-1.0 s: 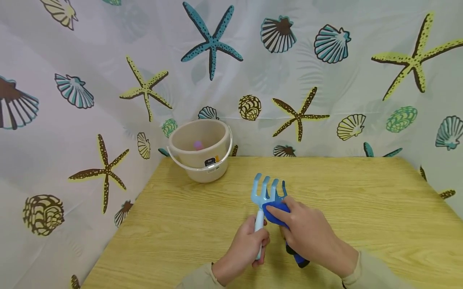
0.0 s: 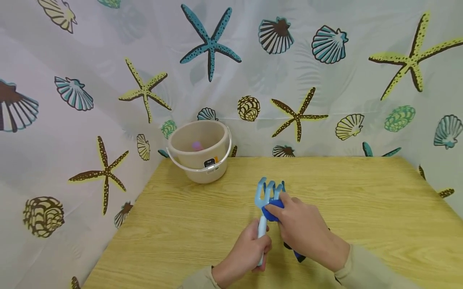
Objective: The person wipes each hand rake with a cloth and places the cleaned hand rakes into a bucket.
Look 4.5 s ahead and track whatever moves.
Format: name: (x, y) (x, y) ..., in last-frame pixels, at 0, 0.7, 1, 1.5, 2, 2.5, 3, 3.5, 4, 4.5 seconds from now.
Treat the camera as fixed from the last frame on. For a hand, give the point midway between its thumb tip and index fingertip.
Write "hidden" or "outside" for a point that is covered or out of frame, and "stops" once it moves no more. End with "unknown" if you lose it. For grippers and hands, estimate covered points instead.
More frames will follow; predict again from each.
light blue plastic hand rake: (263, 217) (265, 220) (265, 220) (270, 221) (267, 222) (272, 225) (267, 223) (267, 220) (268, 221) (264, 217)
blue and black cloth: (279, 214) (278, 208) (286, 212) (296, 192) (283, 212) (277, 199) (282, 220) (288, 214) (292, 208) (296, 200)
left hand: (270, 230) (269, 234) (270, 234) (273, 237) (273, 235) (278, 238) (273, 236) (273, 234) (273, 235) (269, 234)
right hand: (271, 210) (271, 207) (280, 207) (284, 192) (278, 204) (273, 195) (271, 212) (279, 209) (286, 204) (287, 199)

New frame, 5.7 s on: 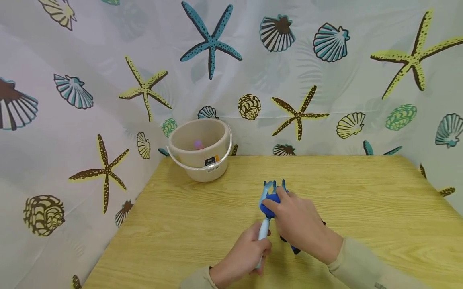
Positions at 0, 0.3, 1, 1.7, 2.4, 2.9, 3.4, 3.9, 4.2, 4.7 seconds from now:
light blue plastic hand rake: (265, 221) (261, 216) (259, 207) (258, 209) (263, 215) (265, 218) (266, 222) (270, 221) stops
blue and black cloth: (276, 210) (284, 214) (302, 204) (285, 204) (290, 191) (273, 199) (270, 206) (295, 204) (303, 207) (291, 202)
left hand: (271, 234) (266, 228) (264, 215) (263, 215) (267, 225) (267, 228) (268, 232) (270, 234) (272, 237) (273, 232)
right hand: (271, 205) (276, 210) (289, 195) (274, 199) (283, 186) (267, 197) (266, 206) (275, 186) (280, 186) (279, 194)

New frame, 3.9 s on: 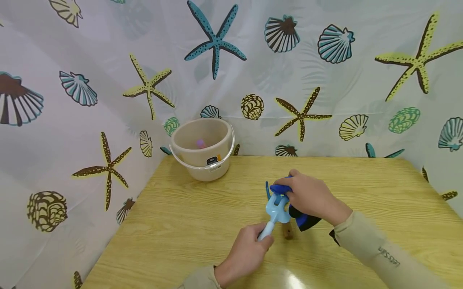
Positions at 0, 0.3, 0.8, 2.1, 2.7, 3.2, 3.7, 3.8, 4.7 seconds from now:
blue and black cloth: (297, 205) (305, 208) (293, 203) (296, 204) (298, 204) (291, 199) (284, 208) (278, 212) (293, 205)
left hand: (272, 234) (274, 238) (275, 232) (273, 227) (273, 230) (273, 231) (272, 230) (273, 227) (273, 225)
right hand: (278, 187) (283, 187) (282, 195) (286, 199) (290, 199) (283, 200) (273, 214) (272, 217) (283, 202)

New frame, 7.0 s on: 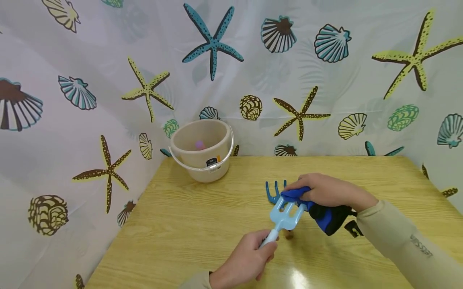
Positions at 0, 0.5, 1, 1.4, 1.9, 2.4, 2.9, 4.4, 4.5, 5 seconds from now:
light blue plastic hand rake: (276, 229) (273, 223) (272, 222) (268, 220) (264, 218) (264, 217) (265, 221) stops
blue and black cloth: (318, 210) (316, 209) (304, 204) (294, 207) (287, 216) (296, 201) (307, 208) (283, 204) (283, 201) (284, 198)
left hand: (277, 240) (274, 235) (274, 233) (273, 230) (270, 226) (270, 224) (270, 230) (270, 226) (270, 227) (270, 231)
right hand: (291, 191) (293, 189) (294, 201) (285, 211) (281, 218) (285, 194) (288, 189) (274, 208) (275, 206) (278, 198)

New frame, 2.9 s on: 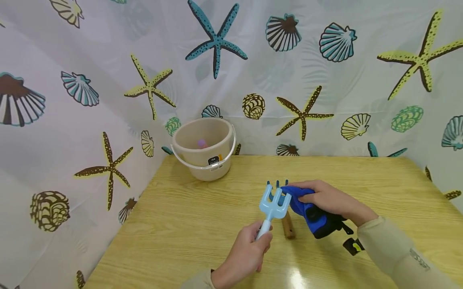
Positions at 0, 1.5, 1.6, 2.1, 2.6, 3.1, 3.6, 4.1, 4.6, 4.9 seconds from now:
blue and black cloth: (310, 208) (286, 204) (286, 201) (287, 197) (289, 193) (287, 205) (295, 205) (296, 203) (290, 207) (302, 198)
right hand: (291, 188) (277, 207) (277, 206) (280, 198) (282, 188) (279, 204) (286, 203) (287, 201) (282, 205) (292, 191)

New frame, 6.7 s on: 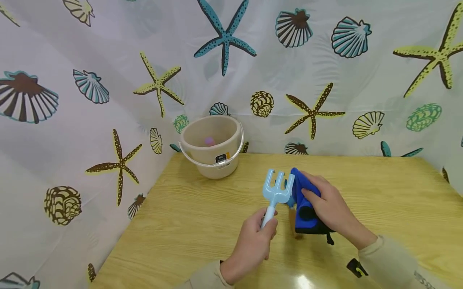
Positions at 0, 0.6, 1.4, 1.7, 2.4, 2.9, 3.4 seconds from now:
light blue plastic hand rake: (272, 206) (272, 211) (278, 219) (281, 220) (264, 206) (210, 136) (194, 115)
blue and black cloth: (307, 203) (293, 202) (286, 199) (299, 200) (329, 204) (336, 222) (346, 227)
left hand: (278, 215) (278, 219) (281, 225) (282, 233) (265, 213) (215, 144) (195, 121)
right hand: (298, 178) (281, 208) (279, 211) (286, 191) (304, 187) (309, 199) (319, 205)

